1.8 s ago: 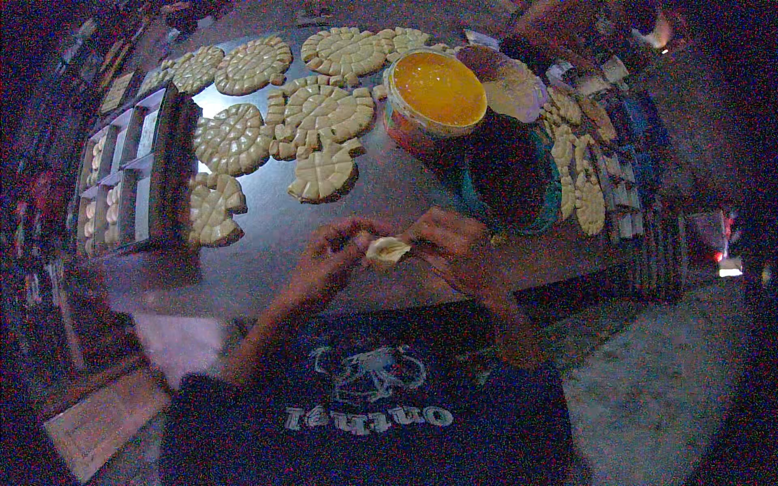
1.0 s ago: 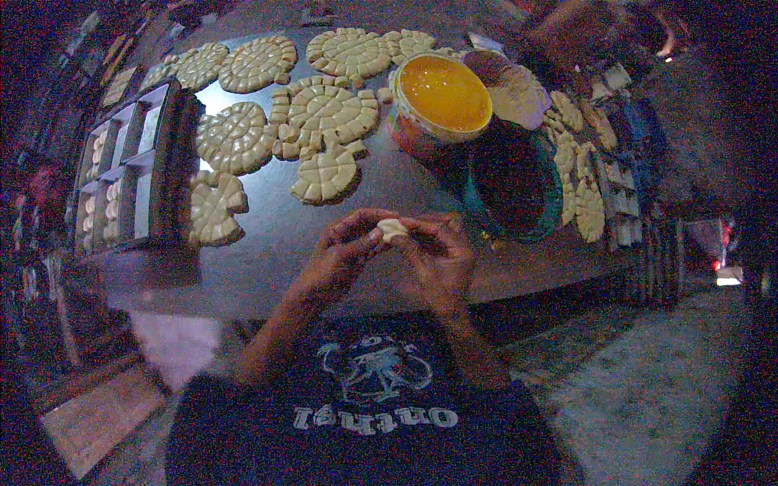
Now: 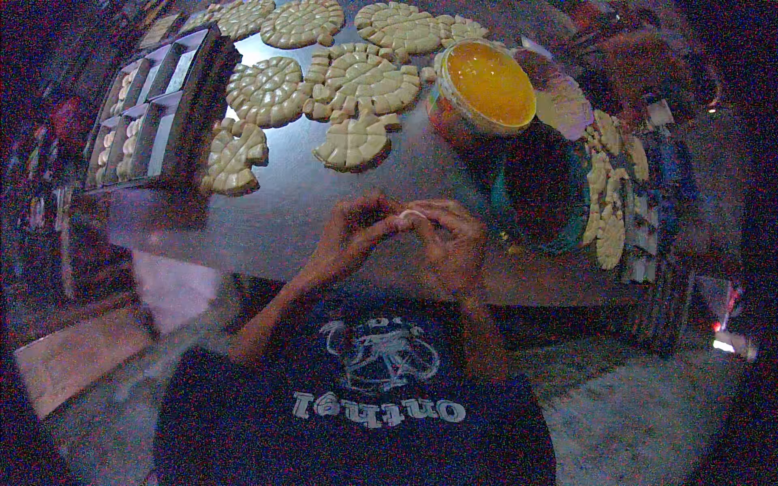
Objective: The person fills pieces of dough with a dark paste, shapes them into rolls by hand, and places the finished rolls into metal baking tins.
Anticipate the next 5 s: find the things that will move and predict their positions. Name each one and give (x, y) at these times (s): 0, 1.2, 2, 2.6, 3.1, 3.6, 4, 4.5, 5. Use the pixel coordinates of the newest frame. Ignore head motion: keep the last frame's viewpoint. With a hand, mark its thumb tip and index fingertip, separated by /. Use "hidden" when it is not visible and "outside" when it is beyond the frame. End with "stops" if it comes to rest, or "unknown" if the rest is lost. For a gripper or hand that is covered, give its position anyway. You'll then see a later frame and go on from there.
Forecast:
small pale dough piece: (408, 219) (355, 239) (335, 264) stops
small pale dough piece: hidden (321, 149) (317, 174) (435, 222) (481, 249) (522, 274) (510, 128) (503, 137) (531, 125)
left hand: (402, 220)/(404, 217) (321, 153)/(311, 142) (309, 191)/(306, 185) (432, 199)/(434, 196) (514, 241)/(511, 208) (495, 291)/(496, 258) (325, 222)/(321, 219) (323, 228)/(318, 227) (366, 230)/(365, 230)
right hand: (413, 216)/(414, 206) (364, 249)/(362, 233) (351, 195)/(339, 192) (432, 245)/(436, 223) (483, 265)/(489, 239) (524, 237)/(533, 210) (524, 125)/(520, 109) (510, 133)/(500, 120) (544, 123)/(536, 102)

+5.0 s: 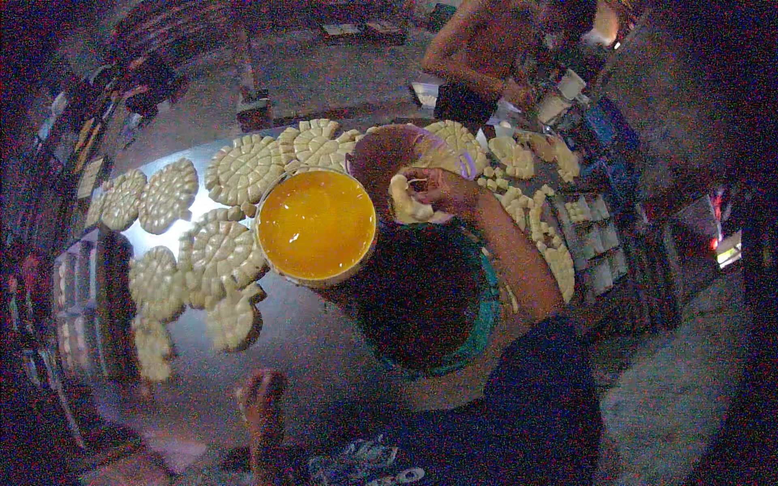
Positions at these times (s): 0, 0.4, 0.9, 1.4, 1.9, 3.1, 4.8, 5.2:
small pale dough piece: (406, 200) (362, 340) (297, 395) (265, 417) (260, 420) (266, 409) (279, 404) (274, 403)
small pale dough piece: hidden hidden hidden hidden hidden hidden (226, 328) (222, 349)
left hand: (269, 379)/(273, 376) (330, 369)/(350, 357) (259, 389)/(279, 385) (264, 414)/(258, 409) (245, 404)/(263, 395) (258, 403)/(265, 392) (228, 335)/(220, 329) (216, 359)/(218, 357)
right hand: (419, 191)/(405, 170) (379, 357)/(366, 320) (324, 399)/(314, 371) (287, 422)/(264, 409) (277, 424)/(249, 419) (262, 402)/(265, 387) (283, 409)/(279, 398) (269, 400)/(268, 386)

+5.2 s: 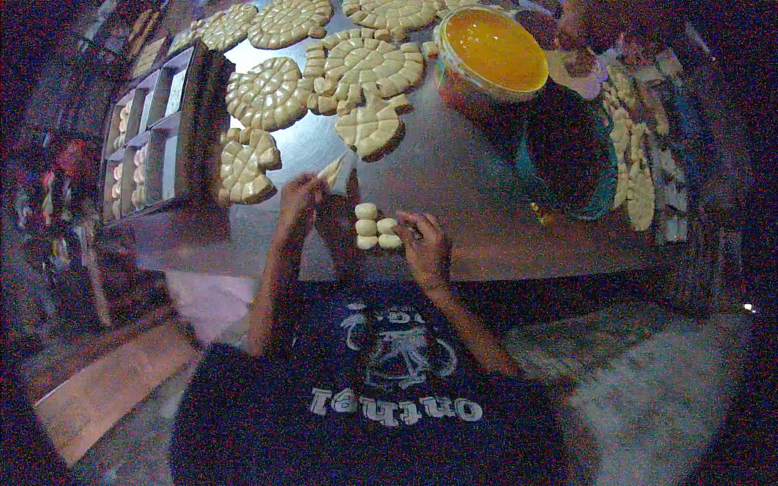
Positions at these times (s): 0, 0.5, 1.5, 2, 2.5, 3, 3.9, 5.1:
small pale dough piece: (332, 171) (413, 197) (532, 61) (523, 75) (553, 62) (484, 162) (458, 195) (438, 171)
left hand: (322, 181)/(323, 181) (396, 203)/(383, 175) (366, 184)/(362, 179) (356, 207)/(356, 204) (432, 182)/(433, 180) (457, 167)/(473, 170) (446, 186)/(446, 182) (430, 165)/(438, 165)
right hand: (393, 225)/(394, 210) (411, 212)/(401, 209) (537, 71)/(528, 65) (524, 75)/(510, 71) (560, 69)/(542, 49) (494, 173)/(494, 128) (477, 198)/(471, 182) (445, 188)/(439, 174)

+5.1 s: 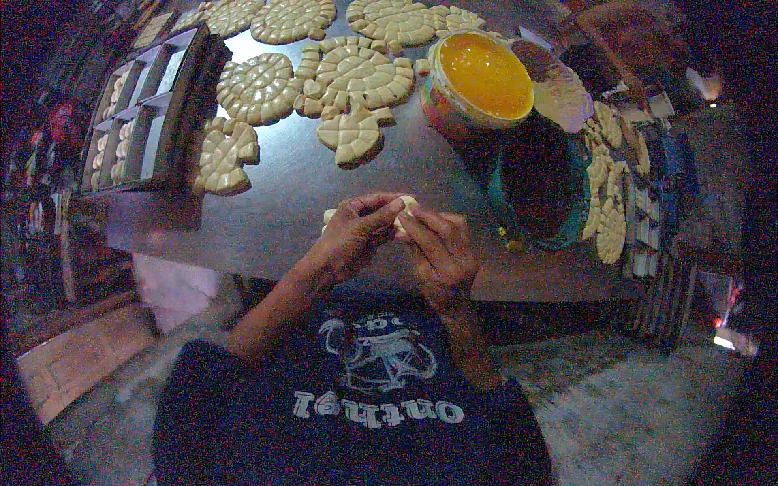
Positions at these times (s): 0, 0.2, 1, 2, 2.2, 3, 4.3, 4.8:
small pale dough piece: (405, 213) (408, 221) (366, 215) hidden hidden (366, 221) stops
small pale dough piece: (384, 115) (384, 115) (384, 115) (387, 111) (390, 116) hidden (534, 217) (569, 201)
left hand: (398, 204)/(407, 203) (401, 213)/(406, 208) (380, 219)/(376, 181) (360, 176)/(365, 162) (348, 184)/(352, 173) (481, 288)/(478, 259) (404, 220)/(401, 215) (458, 237)/(465, 238)
right hand: (409, 233)/(404, 218) (414, 222)/(410, 205) (389, 218)/(385, 208) (393, 128)/(393, 119) (404, 124)/(405, 114) (423, 253)/(424, 231) (516, 234)/(502, 226) (527, 232)/(516, 194)

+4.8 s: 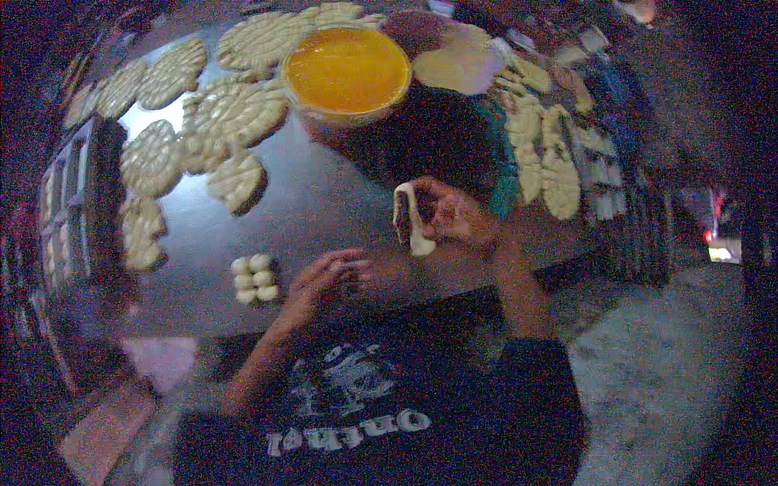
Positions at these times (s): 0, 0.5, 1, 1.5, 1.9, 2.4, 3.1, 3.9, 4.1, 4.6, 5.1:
small pale dough piece: (411, 219) (313, 257) (281, 308) (272, 306) (258, 276) (251, 296) (271, 309) (292, 287) (285, 289) (293, 293) (293, 293)
small pale dough piece: hidden hidden hidden hidden hidden hidden hidden hidden hidden (240, 152) (253, 226)
left hand: (339, 262)/(355, 255) (285, 253)/(298, 254) (296, 297)/(296, 283) (289, 266)/(308, 267) (277, 267)/(288, 249) (274, 268)/(285, 255) (283, 295)/(285, 291) (217, 266)/(210, 239) (198, 258)/(199, 242) (201, 259)/(204, 248) (199, 261)/(213, 249)
right hand: (417, 235)/(401, 193) (360, 256)/(374, 212) (328, 299)/(322, 282) (305, 301)/(288, 279) (300, 270)/(301, 253) (295, 295)/(280, 282) (299, 287)/(301, 285) (310, 290)/(307, 279) (305, 277)/(297, 263) (228, 165)/(233, 157) (262, 224)/(260, 221)

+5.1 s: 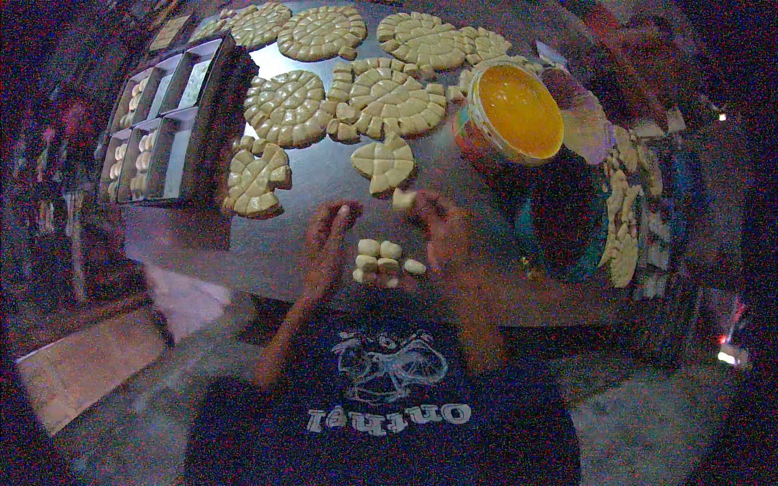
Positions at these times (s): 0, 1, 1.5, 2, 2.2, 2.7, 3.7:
small pale dough piece: (404, 199) (513, 318) (537, 245) (528, 258) (531, 261) (528, 261) (416, 303)
left hand: (350, 212)/(360, 207) (536, 323)/(536, 296) (447, 254)/(444, 249) (448, 260)/(447, 255) (448, 257)/(446, 252) (508, 275)/(513, 270) (404, 305)/(406, 288)
right hand: (417, 199)/(409, 197) (501, 297)/(499, 280) (543, 255)/(534, 243) (534, 260)/(520, 254) (537, 263)/(525, 257) (541, 278)/(538, 230) (426, 308)/(435, 290)

